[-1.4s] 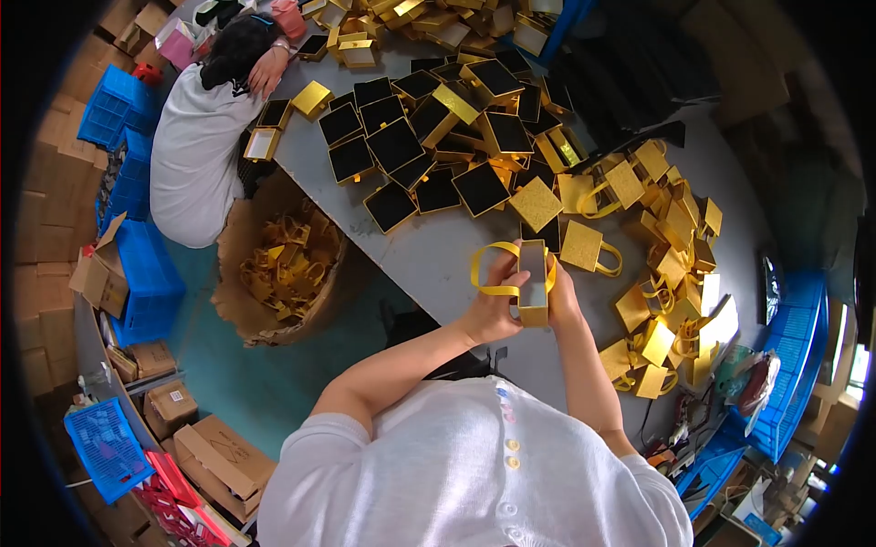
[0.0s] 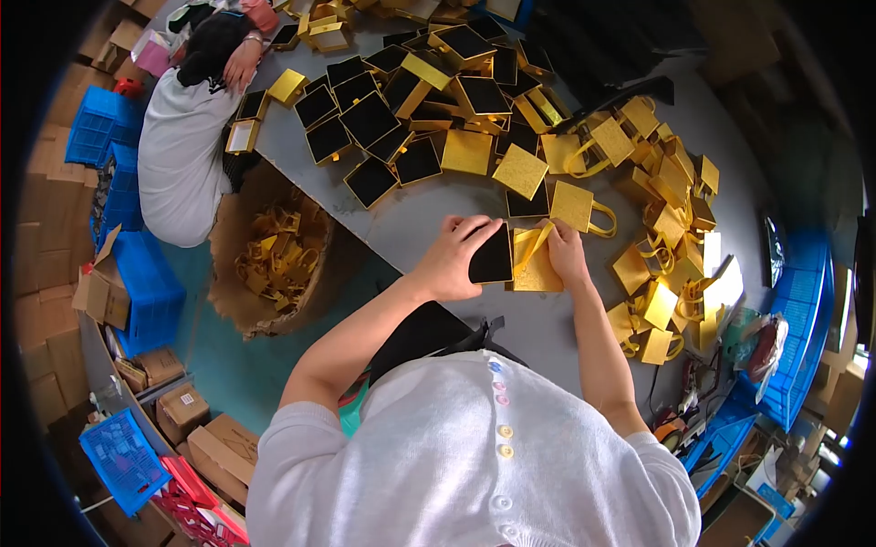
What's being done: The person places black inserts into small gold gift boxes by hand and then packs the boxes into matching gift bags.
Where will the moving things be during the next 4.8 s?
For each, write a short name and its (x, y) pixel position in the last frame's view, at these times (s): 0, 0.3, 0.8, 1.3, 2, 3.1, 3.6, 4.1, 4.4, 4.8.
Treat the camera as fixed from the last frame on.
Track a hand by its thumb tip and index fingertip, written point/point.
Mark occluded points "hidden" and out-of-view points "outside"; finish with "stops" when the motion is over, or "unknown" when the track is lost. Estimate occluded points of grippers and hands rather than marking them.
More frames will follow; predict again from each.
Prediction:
gold gift bag sleeve with handles: (537, 260) (522, 265) (440, 278) hidden hidden hidden hidden hidden hidden hidden
gold gift bag sleeve with handles: (572, 206) (572, 206) (572, 206) (501, 258) (483, 254) (526, 239) (515, 252) (385, 258) hidden hidden
gold box with black insert: (370, 181) (370, 181) (370, 181) (370, 181) (370, 181) (392, 220) (466, 244) hidden hidden hidden
gold gift bag sleeve with handles: (660, 305) (660, 305) (660, 305) (660, 305) (660, 305) (660, 305) (660, 305) (660, 305) (656, 289) (551, 266)
left hand: (480, 279)/(500, 221) (483, 279)/(482, 213) (429, 252)/(420, 224) (454, 268)/(480, 273) (494, 288)/(468, 217) (385, 239)/(386, 190) (460, 278)/(472, 216) (374, 242)/(377, 226) (348, 237)/(339, 217) (533, 239)/(579, 269)
right hand: (552, 222)/(546, 227) (535, 229)/(532, 233) (505, 249)/(498, 218) (521, 276)/(499, 219) (498, 245)/(492, 206) (544, 207)/(527, 223) (528, 214)/(523, 227) (568, 271)/(593, 237) (643, 294)/(677, 276) (565, 327)/(577, 289)

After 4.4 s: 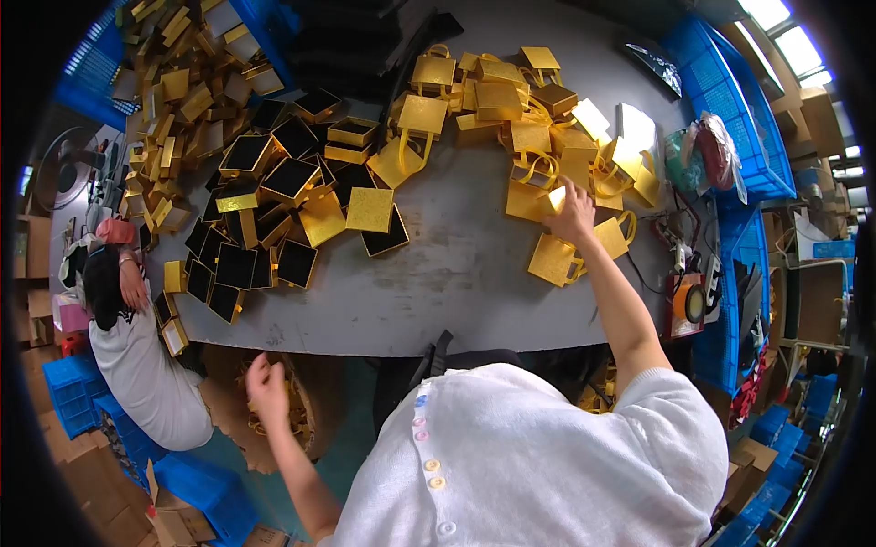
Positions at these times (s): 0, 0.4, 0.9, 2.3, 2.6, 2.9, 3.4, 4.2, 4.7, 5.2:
gold gift bag sleeve with handles: (560, 201) (413, 285) (411, 287) (453, 248) (451, 260) (446, 280) (322, 360) hidden hidden hidden
gold box with black insert: (370, 209) (370, 209) (370, 209) (372, 315) (370, 296) (406, 305) hidden hidden hidden hidden
gold gift bag sleeve with handles: hidden (570, 221) (570, 221) (570, 221) (570, 221) (570, 221) (570, 221) (466, 279) (444, 281) (484, 251)
left hand: (284, 367)/(269, 356) (376, 281)/(441, 267) (436, 305)/(390, 261) (396, 327)/(342, 306) (383, 324)/(343, 277) (405, 335)/(397, 273) (309, 351)/(303, 339) (475, 320)/(467, 261) (473, 318)/(414, 253) (467, 305)/(426, 242)
right hand: (551, 216)/(568, 176) (464, 324)/(436, 294) (421, 260)/(411, 242) (468, 224)/(456, 223) (460, 230)/(450, 231) (453, 247)/(446, 247) (515, 243)/(532, 210) (487, 243)/(471, 263) (457, 259)/(450, 249) (504, 234)/(491, 224)

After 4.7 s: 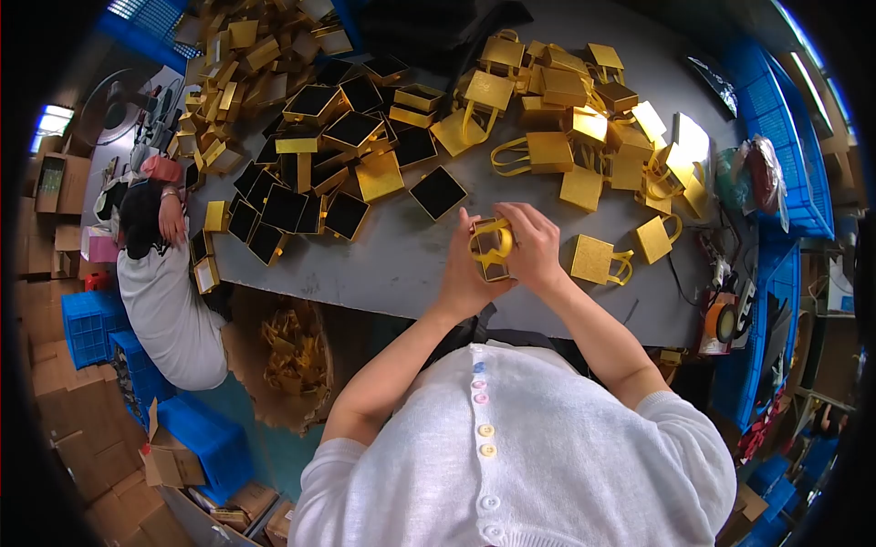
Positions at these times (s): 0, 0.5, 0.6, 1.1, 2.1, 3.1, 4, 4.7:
gold gift bag sleeve with handles: (493, 250) (534, 230) (546, 233) (548, 309) (534, 324) (529, 352) (502, 329) (494, 398)
gold box with black insert: (438, 193) (438, 193) (438, 193) (449, 210) (451, 378) (492, 354) (470, 351) (485, 402)
left hand: (519, 286)/(472, 211) (515, 271)/(484, 202) (471, 249)/(484, 195) (428, 225)/(467, 191) (402, 378)/(479, 378) (455, 359)/(526, 339) (446, 371)/(503, 337) (458, 421)/(514, 402)
right hand: (514, 222)/(509, 210) (558, 210)/(547, 199) (582, 223)/(582, 204) (582, 343)/(597, 333) (562, 376)/(563, 361) (557, 391)/(555, 375) (521, 378)/(538, 367) (643, 475)/(665, 474)

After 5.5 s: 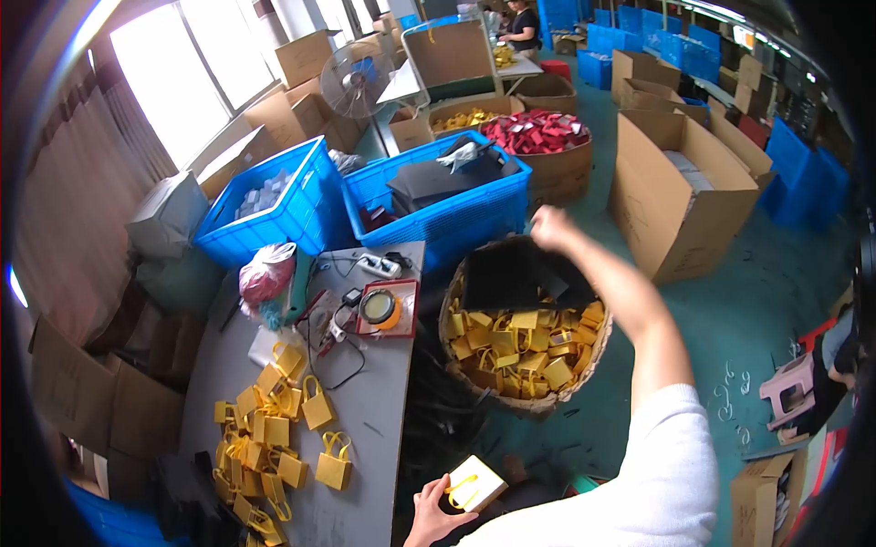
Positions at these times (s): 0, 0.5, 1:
gold gift bag sleeve with handles: (474, 484) (474, 489) (458, 540)
left hand: (479, 516)/(450, 477) (462, 519)/(435, 480) (431, 526)/(439, 516)
right hand: (542, 233)/(541, 229) (468, 475)/(473, 469) (453, 525)/(457, 514)

